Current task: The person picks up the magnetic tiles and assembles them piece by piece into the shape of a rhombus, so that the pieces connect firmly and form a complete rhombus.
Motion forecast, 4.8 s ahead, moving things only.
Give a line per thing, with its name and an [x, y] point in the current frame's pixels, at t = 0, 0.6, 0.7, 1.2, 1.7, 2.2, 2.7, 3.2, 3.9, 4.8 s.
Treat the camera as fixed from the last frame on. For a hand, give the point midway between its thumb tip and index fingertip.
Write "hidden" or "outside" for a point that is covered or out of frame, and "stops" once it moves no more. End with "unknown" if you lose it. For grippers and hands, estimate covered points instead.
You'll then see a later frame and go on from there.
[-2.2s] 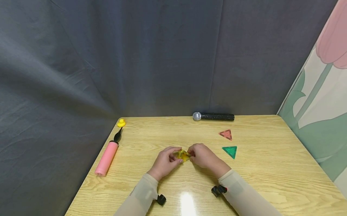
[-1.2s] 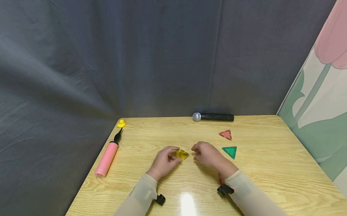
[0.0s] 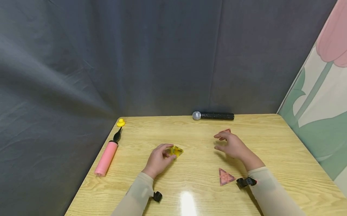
yellow magnetic tile pyramid: [176, 151] [171, 149] [171, 149] [168, 148] stops
left hand: [179, 151] [174, 149] [173, 149] [171, 147] [170, 147] [170, 147] [170, 147] [170, 147] [171, 144] [192, 152]
right hand: [219, 142] [228, 139] [230, 139] [231, 141] [232, 143] [232, 147] [234, 150] [236, 149] [237, 147] [239, 144]

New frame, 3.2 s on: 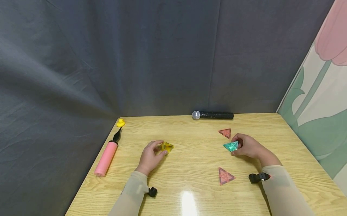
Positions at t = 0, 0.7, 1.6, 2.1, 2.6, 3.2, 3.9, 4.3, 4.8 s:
left hand: [169, 146] [171, 144] [192, 152] [204, 157] [213, 163] [224, 170] [230, 177] [233, 181] [227, 178]
right hand: [235, 148] [236, 146] [238, 143] [239, 141] stops

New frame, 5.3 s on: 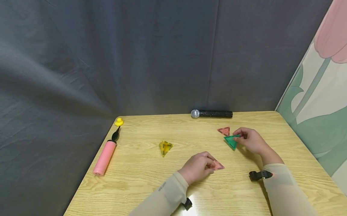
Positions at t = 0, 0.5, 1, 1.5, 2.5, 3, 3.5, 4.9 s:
green triangular magnetic tile: [232, 141] [228, 142] [223, 142] [219, 144] [214, 147] [214, 147] stops
pink triangular magnetic tile: [217, 166] [212, 160] [209, 158] stops
left hand: [219, 170] [214, 164] [211, 161] stops
right hand: [238, 137] [235, 137] [230, 137] [226, 140] [219, 143] [219, 144] [218, 145] [219, 153]

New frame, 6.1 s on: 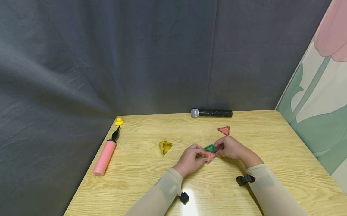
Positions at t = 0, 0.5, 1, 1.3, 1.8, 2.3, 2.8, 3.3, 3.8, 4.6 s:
right hand: [219, 153] [218, 153] [217, 154] [216, 154] [218, 149] [227, 138] [232, 131] [233, 127] [230, 126] [229, 129]

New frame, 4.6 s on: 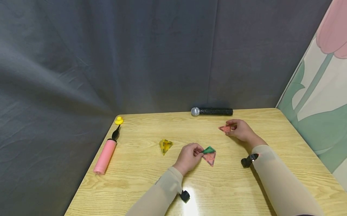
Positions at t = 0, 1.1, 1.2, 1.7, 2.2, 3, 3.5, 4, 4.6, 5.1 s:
green triangular magnetic tile: [209, 151] [209, 150] [209, 150] [209, 150] [209, 151] [209, 150] [207, 149] [205, 147] stops
reddish-pink triangular magnetic tile: [226, 128] [230, 129] [230, 129] [230, 129] [229, 132] [225, 136] [222, 138] [218, 139] [215, 142] [213, 147]
right hand: [230, 128] [231, 130] [232, 130] [233, 127] [232, 130] [229, 133] [226, 135] [224, 136] [220, 140] [217, 145]

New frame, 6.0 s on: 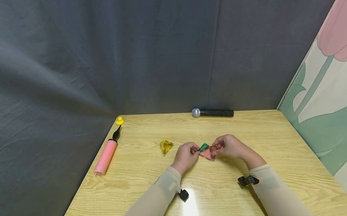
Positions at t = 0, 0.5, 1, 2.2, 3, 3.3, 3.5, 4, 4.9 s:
left hand: [203, 151] [204, 151] [204, 151] [204, 152] [205, 152] [205, 152] [205, 151] [201, 146] [166, 136]

